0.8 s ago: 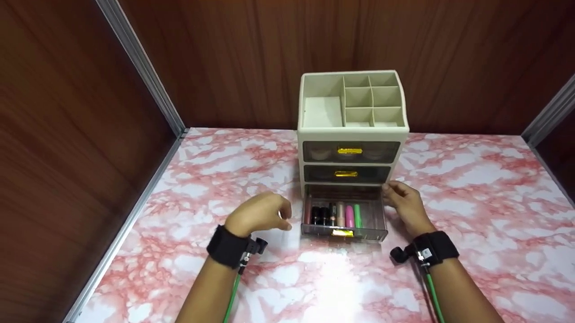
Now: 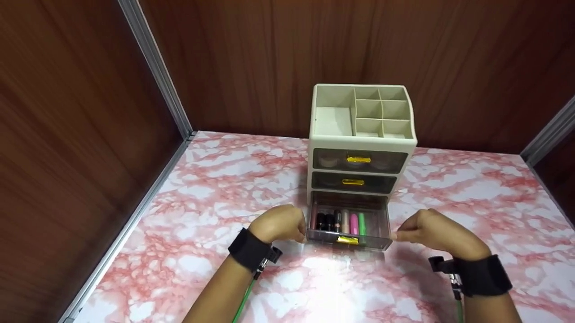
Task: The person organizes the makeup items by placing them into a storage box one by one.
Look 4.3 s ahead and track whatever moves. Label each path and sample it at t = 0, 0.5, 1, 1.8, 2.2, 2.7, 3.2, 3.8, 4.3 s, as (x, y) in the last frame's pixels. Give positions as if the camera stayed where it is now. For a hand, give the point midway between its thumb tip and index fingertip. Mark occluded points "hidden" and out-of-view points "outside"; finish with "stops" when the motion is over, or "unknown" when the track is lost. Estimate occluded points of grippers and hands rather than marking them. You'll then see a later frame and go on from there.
translucent drawer with lipsticks: (349, 225) (349, 225) (349, 225) (351, 221) (350, 217) (350, 212) (349, 208) (349, 205) hidden
left hand: (308, 239) (308, 238) (309, 240) (312, 235) (312, 231) (312, 222) (315, 213) (312, 204) unknown
right hand: (398, 237) (393, 249) (395, 249) (394, 241) (391, 236) (390, 229) (388, 221) (389, 213) unknown

